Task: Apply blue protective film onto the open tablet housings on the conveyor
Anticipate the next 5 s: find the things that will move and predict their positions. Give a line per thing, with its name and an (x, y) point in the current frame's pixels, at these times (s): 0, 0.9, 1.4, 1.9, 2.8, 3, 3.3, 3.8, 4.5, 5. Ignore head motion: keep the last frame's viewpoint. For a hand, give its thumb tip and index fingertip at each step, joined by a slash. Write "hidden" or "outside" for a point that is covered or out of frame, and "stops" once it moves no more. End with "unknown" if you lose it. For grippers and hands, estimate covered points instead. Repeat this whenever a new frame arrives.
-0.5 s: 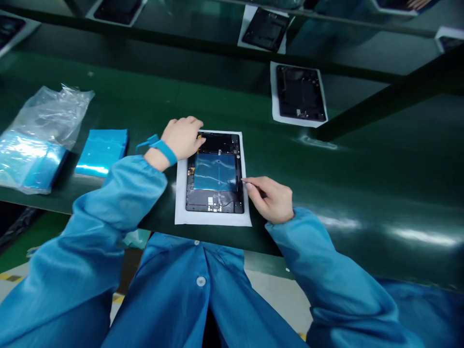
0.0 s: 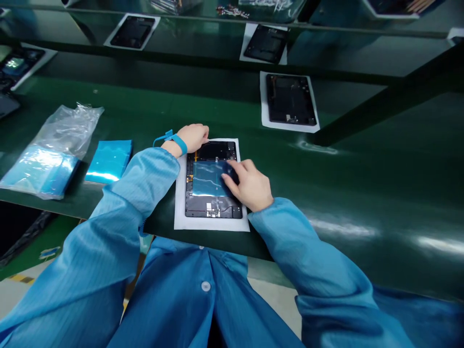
black tablet housing on white sheet: (213, 181) (198, 72) (180, 90) stops
black tablet housing on white sheet: (290, 100) (290, 100) (269, 99) (256, 127) (227, 184) stops
blue protective film: hidden hidden hidden hidden (146, 187) (160, 193) (162, 194) (159, 190) (157, 185) (91, 136)
light teal film backing: hidden hidden hidden hidden hidden hidden hidden hidden (176, 180) (130, 238)
left hand: (205, 139)/(204, 140) (202, 157)/(203, 147) (204, 158)/(206, 148) (164, 151)/(158, 145) (138, 191)/(132, 196) (156, 204)/(150, 209) (160, 207)/(159, 201) (161, 205)/(162, 211) (140, 182)/(138, 193) (74, 136)/(76, 148)
right hand: (226, 175)/(231, 161) (225, 92)/(229, 103) (287, 98)/(297, 93) unknown

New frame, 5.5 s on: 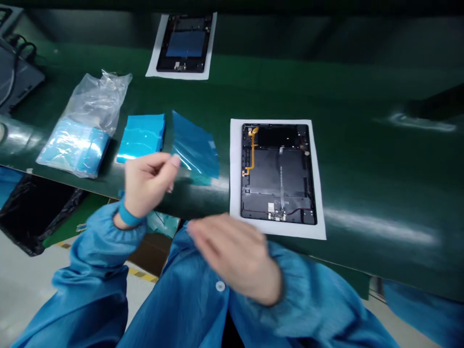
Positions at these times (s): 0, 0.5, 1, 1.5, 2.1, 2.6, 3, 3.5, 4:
blue protective film: (194, 150) (230, 179) (289, 154) (279, 165) (278, 168) stops
left hand: (180, 158)/(172, 186) (243, 191)/(227, 173) (245, 171)/(244, 166) (237, 193)/(236, 187) (240, 191)/(238, 184) stops
right hand: (188, 233)/(186, 227) (265, 193)/(257, 190) (306, 153)/(313, 159) (297, 160)/(303, 166) (295, 167)/(302, 167) stops

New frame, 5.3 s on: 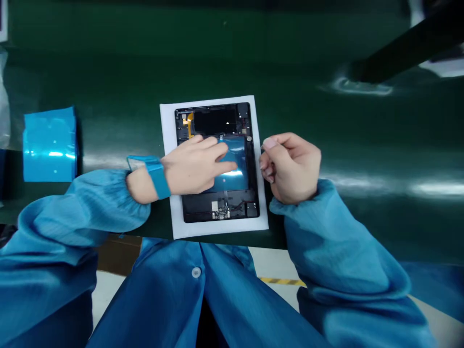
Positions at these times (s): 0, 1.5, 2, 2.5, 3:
left hand: (215, 169)/(230, 166) (192, 189)/(192, 126) (191, 190)/(191, 125) unknown
right hand: (259, 138)/(265, 149) (206, 200)/(207, 170) (209, 181)/(207, 157) (227, 176)/(231, 147) (238, 211)/(237, 186)

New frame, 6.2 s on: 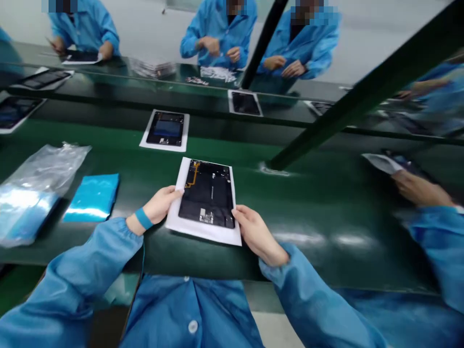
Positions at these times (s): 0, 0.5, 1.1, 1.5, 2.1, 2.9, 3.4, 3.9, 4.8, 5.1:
black tablet housing on white sheet: (208, 194) (197, 218) (197, 216) (197, 216) (197, 216) (197, 216) (197, 216) (197, 216) (202, 212) (205, 213)
blue protective film: hidden hidden (91, 209) (89, 207) (147, 250) (148, 234) (118, 190) (137, 199) (219, 186) (212, 197)
light teal film backing: hidden hidden hidden hidden hidden hidden (129, 254) (101, 288) hidden hidden
left hand: (187, 190)/(186, 194) (144, 207)/(136, 201) (103, 200)/(96, 204) (97, 191)/(85, 201) (160, 238)/(154, 234) (160, 239)/(161, 239) (95, 180)/(85, 180) (125, 193)/(119, 194) (177, 226)/(161, 232) (178, 237)/(173, 243)
right hand: (229, 208)/(228, 211) (230, 234)/(233, 226) (231, 231)/(232, 225) (231, 229)/(231, 224) (144, 245)/(153, 221) (158, 235)/(154, 226) (140, 279)/(134, 280) (106, 300)/(100, 300) (231, 192)/(233, 192) (225, 199)/(231, 201)

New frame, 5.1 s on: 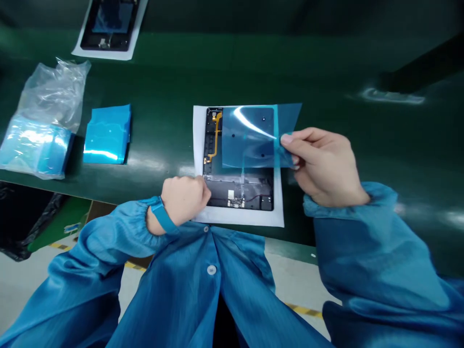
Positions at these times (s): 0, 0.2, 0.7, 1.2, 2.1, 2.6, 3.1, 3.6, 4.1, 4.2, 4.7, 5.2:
blue protective film: (255, 136) (254, 150) (251, 154) (250, 156) (251, 157) (251, 156) (249, 157) (248, 157) (247, 154) (246, 154) (238, 159) (238, 159)
left hand: (202, 185)/(196, 190) (205, 187)/(194, 195) (200, 149)/(193, 159) (201, 148)/(194, 159) (201, 147)/(195, 157) (201, 148)/(194, 156) (200, 147)/(194, 157) (200, 147)/(194, 157) (200, 148)/(194, 157) (201, 148)/(197, 154) (244, 163)/(258, 162) (212, 142)/(219, 116)
right hand: (275, 140)/(288, 141) (268, 148)/(283, 150) (265, 152)/(274, 154) (266, 154)/(273, 152) (267, 158)/(275, 151) (267, 159)/(275, 152) (266, 158)/(273, 154) (265, 158)/(272, 154) (263, 157)/(270, 150) (262, 159)/(273, 144) (293, 135)/(299, 143) (230, 182)/(222, 168)

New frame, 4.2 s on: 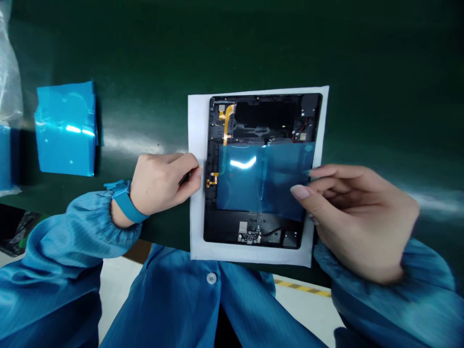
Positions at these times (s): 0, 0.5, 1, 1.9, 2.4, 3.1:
blue protective film: (262, 178) (250, 182) stops
left hand: (199, 170)/(193, 176) (257, 191)/(277, 187) (215, 158)/(229, 118) (227, 181)/(226, 105) (226, 181)/(230, 106) (226, 177)/(229, 98)
right hand: (286, 191)/(308, 174) (354, 177)/(352, 181) (236, 221)/(226, 197) (235, 204)/(238, 172) (258, 211)/(261, 184) (286, 252)/(273, 227)

